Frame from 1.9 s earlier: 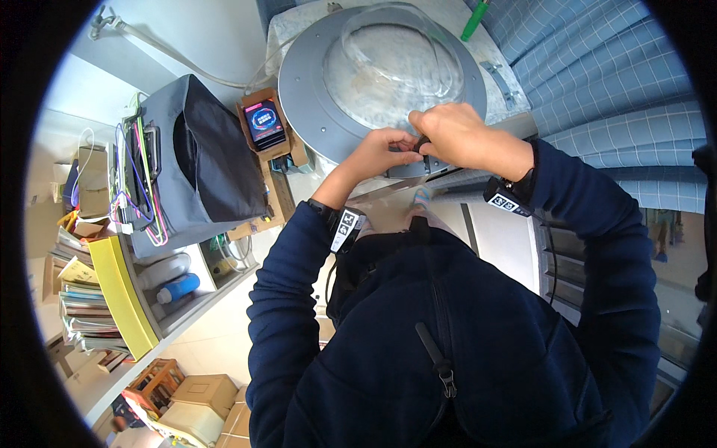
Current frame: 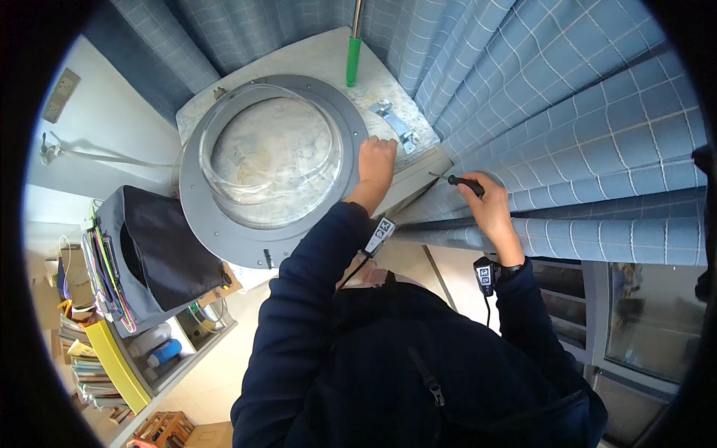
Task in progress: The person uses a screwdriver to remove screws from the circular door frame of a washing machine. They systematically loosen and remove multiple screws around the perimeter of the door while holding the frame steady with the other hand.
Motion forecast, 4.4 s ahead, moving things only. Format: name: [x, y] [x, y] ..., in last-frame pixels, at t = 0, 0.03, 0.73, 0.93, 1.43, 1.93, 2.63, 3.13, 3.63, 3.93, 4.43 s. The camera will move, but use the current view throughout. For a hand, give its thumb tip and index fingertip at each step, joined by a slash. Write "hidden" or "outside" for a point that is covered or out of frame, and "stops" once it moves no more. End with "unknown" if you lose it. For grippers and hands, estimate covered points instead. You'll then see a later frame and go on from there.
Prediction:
black-handled screwdriver: [463, 183] [463, 180] [360, 221] [331, 236] [339, 234] [337, 239] [337, 235] [332, 229] [332, 239] [339, 229] [326, 233]
left hand: [389, 152]/[389, 154] [389, 149]/[389, 151] [322, 254]/[321, 256] [315, 263]/[314, 268] [312, 255]/[305, 245] [319, 257]/[312, 241] [326, 252]/[318, 235] [333, 240]/[331, 233] [336, 240]/[334, 236] [339, 235]/[335, 236] [341, 240]/[338, 230]
right hand: [463, 185]/[467, 177] [464, 184]/[467, 175] [351, 224]/[358, 217] [322, 241]/[331, 232] [327, 236]/[336, 231] [324, 238]/[335, 236] [329, 238]/[348, 228] [335, 238]/[350, 223] [347, 245]/[353, 230] [330, 232]/[364, 233] [334, 245]/[339, 223]

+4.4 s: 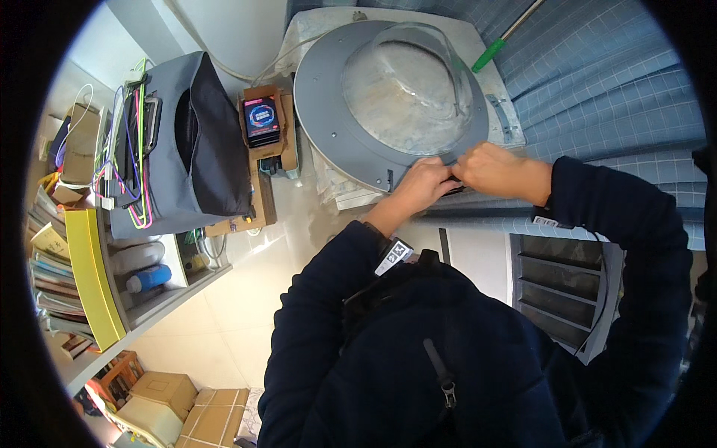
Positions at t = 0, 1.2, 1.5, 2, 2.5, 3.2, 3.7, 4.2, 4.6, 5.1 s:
right hand: [459, 187]/[466, 171] [464, 184]/[469, 178] [453, 174]/[479, 179] [461, 182]/[480, 173] [462, 182]/[468, 168] [467, 179]/[488, 174] [460, 177]/[477, 166] [461, 176]/[463, 163] [459, 179]/[462, 165] [456, 179]/[466, 169]

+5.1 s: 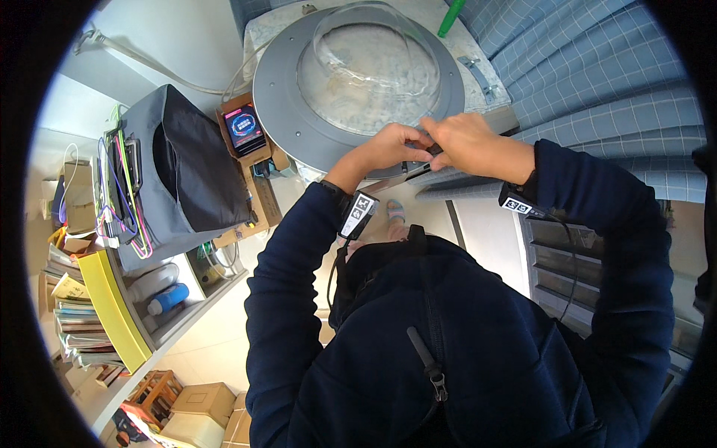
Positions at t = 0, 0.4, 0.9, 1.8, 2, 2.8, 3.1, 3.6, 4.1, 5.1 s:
black-handled screwdriver: [432, 148] [431, 150] [428, 152] [471, 124] [463, 120] [456, 111] [459, 118] [470, 120] [465, 119] hidden
left hand: [427, 159]/[431, 151] [414, 154]/[419, 146] [408, 166]/[418, 156] [409, 166]/[413, 160] [411, 165]/[412, 159] [424, 146]/[426, 148] [453, 150]/[458, 164] [458, 109]/[465, 122] [458, 115]/[463, 123] [477, 77]/[475, 85]
right hand: [430, 154]/[441, 141] [435, 150]/[435, 142] [441, 152]/[440, 149] [476, 124]/[482, 126] [466, 116]/[471, 118] [456, 116]/[468, 115] [470, 122]/[474, 115] [469, 110]/[491, 106] [474, 126]/[483, 116] [476, 144]/[477, 142]

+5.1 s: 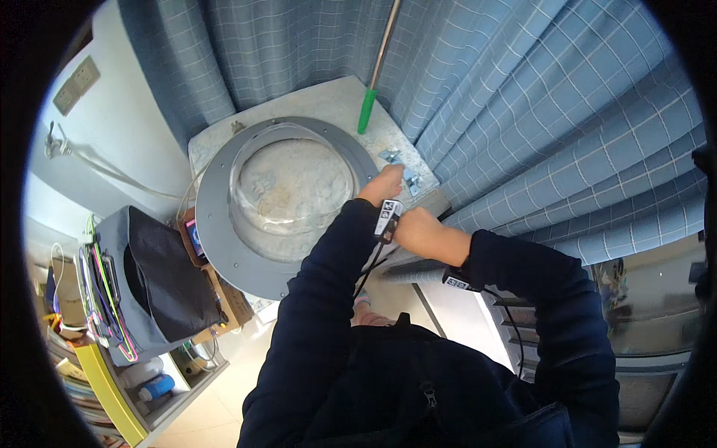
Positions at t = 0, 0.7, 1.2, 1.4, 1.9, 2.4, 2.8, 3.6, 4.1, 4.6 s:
left hand: [403, 166]/[402, 174] [353, 197]/[361, 191] [381, 226]/[380, 223] [383, 223]/[377, 226] [385, 226]/[385, 217] [382, 220]/[382, 215] [386, 225]/[383, 217] [380, 219]/[383, 211] [387, 226]/[385, 220] [390, 221]/[384, 214]
right hand: [401, 243]/[403, 240] [376, 225]/[392, 210] [397, 217]/[400, 213] [391, 222]/[399, 203] [389, 225]/[397, 214] [383, 216]/[394, 202] [375, 215]/[382, 209] [385, 219]/[402, 208] [391, 218]/[396, 212] [392, 221]/[398, 206]

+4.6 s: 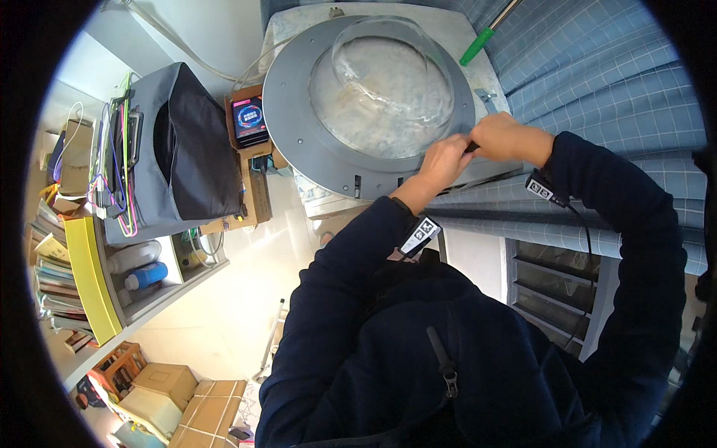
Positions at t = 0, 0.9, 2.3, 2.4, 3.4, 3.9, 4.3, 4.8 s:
black-handled screwdriver: [472, 146] [473, 142] [461, 146] [461, 146] [465, 146] [465, 146] [463, 144] [494, 162]
left hand: [474, 154]/[470, 145] [467, 150]/[463, 143] [467, 152]/[463, 143] [468, 152]/[465, 141] [463, 153]/[460, 146] [465, 155]/[466, 139] [455, 159]/[456, 146] [441, 159]/[439, 158]
right hand: [475, 155]/[484, 143] [473, 149]/[483, 139] [468, 153]/[468, 134] [470, 155]/[470, 135] [468, 148]/[473, 139] [472, 155]/[468, 140] [471, 145]/[471, 137] [495, 167]/[507, 170]

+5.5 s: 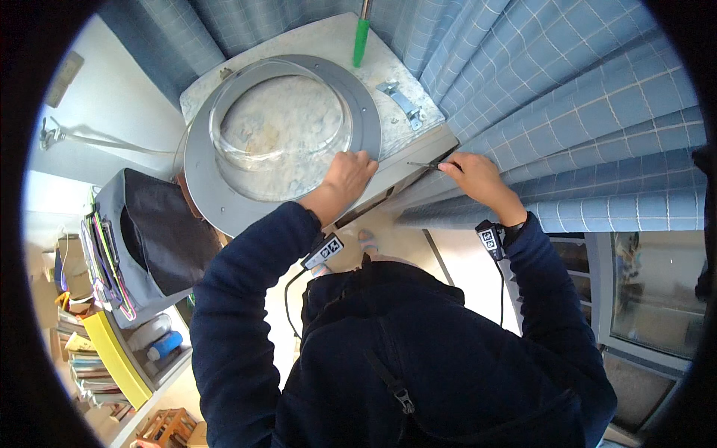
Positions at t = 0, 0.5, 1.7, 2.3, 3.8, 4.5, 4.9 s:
black-handled screwdriver: [444, 166] [443, 141] [379, 99] [383, 98] [383, 94] [380, 99] [382, 89]
left hand: [363, 172]/[362, 169] [377, 145]/[374, 141] [265, 158]/[262, 145] [275, 131]/[263, 148] [284, 125]/[272, 144] [380, 114]/[373, 101] [380, 106]/[378, 110]
right hand: [441, 165]/[450, 166] [448, 141]/[449, 147] [381, 89]/[387, 93] [382, 87]/[390, 91] [384, 99]/[399, 86] [387, 100]/[389, 90] [376, 90]/[400, 83]

